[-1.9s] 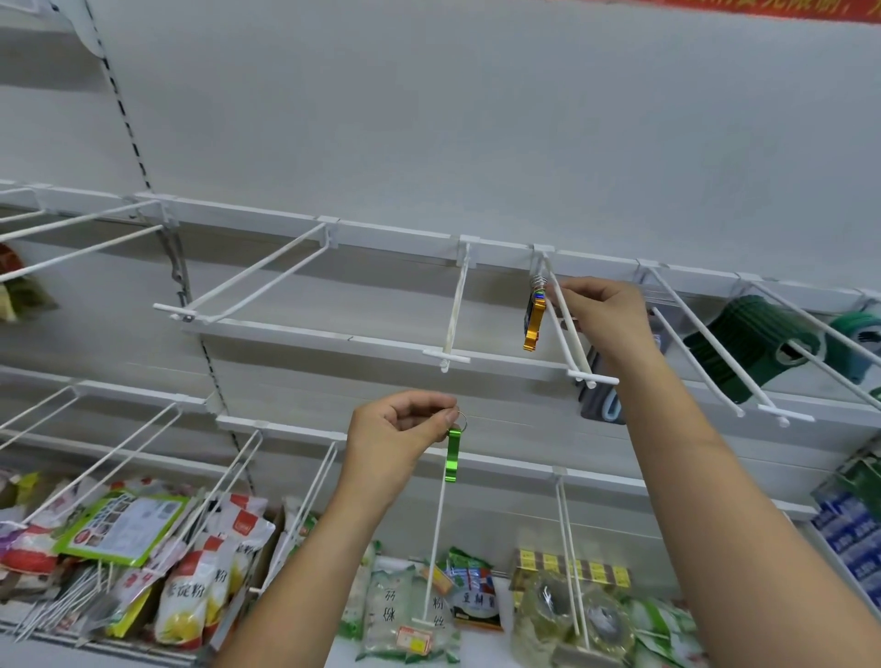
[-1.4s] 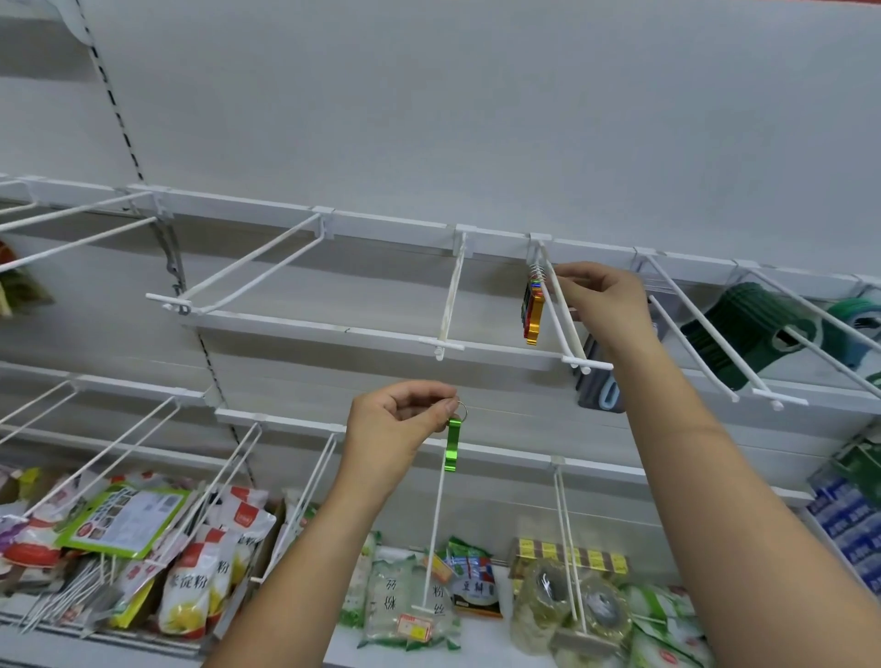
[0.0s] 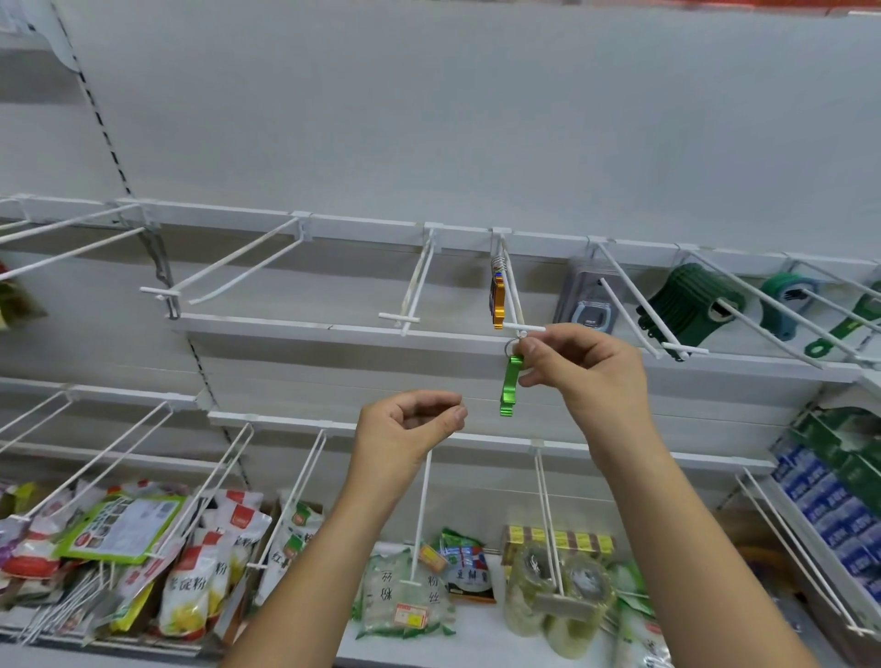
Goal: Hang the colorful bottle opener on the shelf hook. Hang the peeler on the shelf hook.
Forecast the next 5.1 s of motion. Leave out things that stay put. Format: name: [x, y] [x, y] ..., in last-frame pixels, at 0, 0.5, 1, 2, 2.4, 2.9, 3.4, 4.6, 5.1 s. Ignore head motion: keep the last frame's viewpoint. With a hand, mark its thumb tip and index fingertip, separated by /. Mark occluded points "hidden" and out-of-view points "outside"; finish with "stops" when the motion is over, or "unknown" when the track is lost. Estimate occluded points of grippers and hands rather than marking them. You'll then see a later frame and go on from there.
green bottle opener keychain: [511, 386] [514, 383] [508, 377] [500, 316] [502, 309] [501, 311] [501, 311] hidden hidden
left hand: [465, 413]/[461, 398] [462, 418]/[460, 402] [450, 411]/[451, 399] [430, 396]/[434, 385] [420, 390]/[425, 379] [421, 397]/[424, 385] [651, 499]/[650, 465] outside outside
right hand: [525, 346]/[522, 340] [532, 338]/[529, 332] [529, 334]/[523, 322] [512, 279]/[509, 276] [511, 275]/[508, 274] [526, 311]/[525, 304] [722, 535]/[730, 509] unknown

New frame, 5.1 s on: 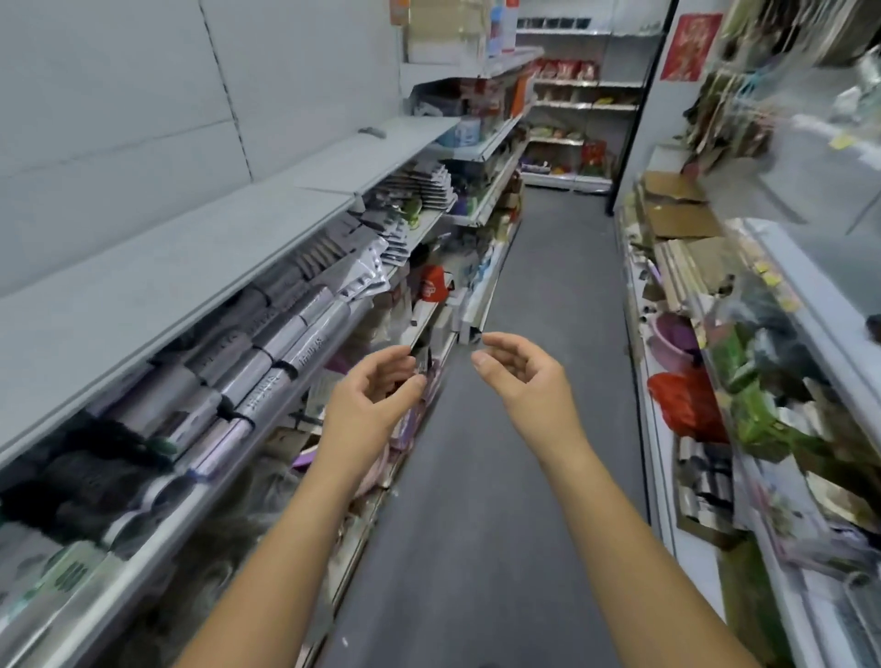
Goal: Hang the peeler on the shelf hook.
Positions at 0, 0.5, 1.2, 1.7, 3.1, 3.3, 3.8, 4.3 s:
gray Y-shaped peeler with light blue handle: [373, 132] [373, 132] [373, 132] [373, 132] [440, 162] [482, 191] [566, 276] [552, 426]
left hand: [421, 382]/[413, 352] [457, 215]/[449, 200] [435, 137]/[428, 130] [410, 112]/[396, 114] [459, 164]/[452, 165] [495, 192]/[493, 197] [563, 271]/[571, 274] [542, 408]/[555, 418]
right hand: [475, 360]/[479, 343] [487, 209]/[487, 200] [463, 130]/[461, 126] [443, 105]/[439, 101] [441, 145]/[434, 143] [470, 172]/[464, 170] [534, 247]/[526, 251] [482, 399]/[473, 406]

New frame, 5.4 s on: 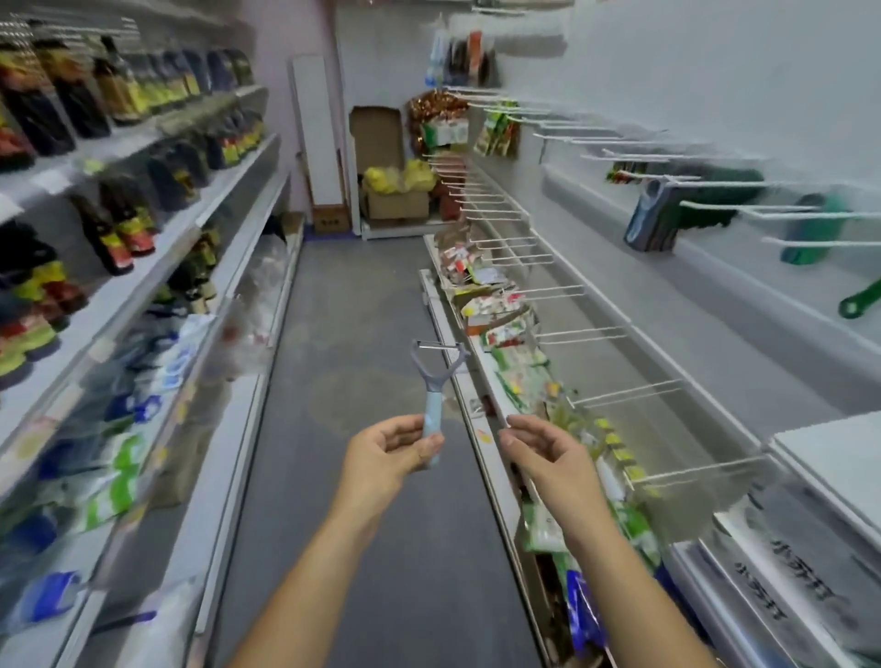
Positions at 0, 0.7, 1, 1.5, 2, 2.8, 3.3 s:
gray Y-shaped peeler with light blue handle: [434, 391] [453, 236] [476, 196] [517, 172] [523, 176] [521, 157] [568, 159]
left hand: [439, 444]/[432, 423] [448, 265]/[449, 258] [471, 221]/[475, 213] [510, 195]/[514, 187] [511, 196]/[516, 188] [511, 178]/[516, 170] [560, 176]/[563, 176]
right hand: [504, 442]/[508, 423] [488, 261]/[493, 254] [504, 226]/[509, 222] [540, 209]/[546, 203] [536, 229]/[545, 227] [516, 242]/[528, 240] [525, 252]/[537, 250]

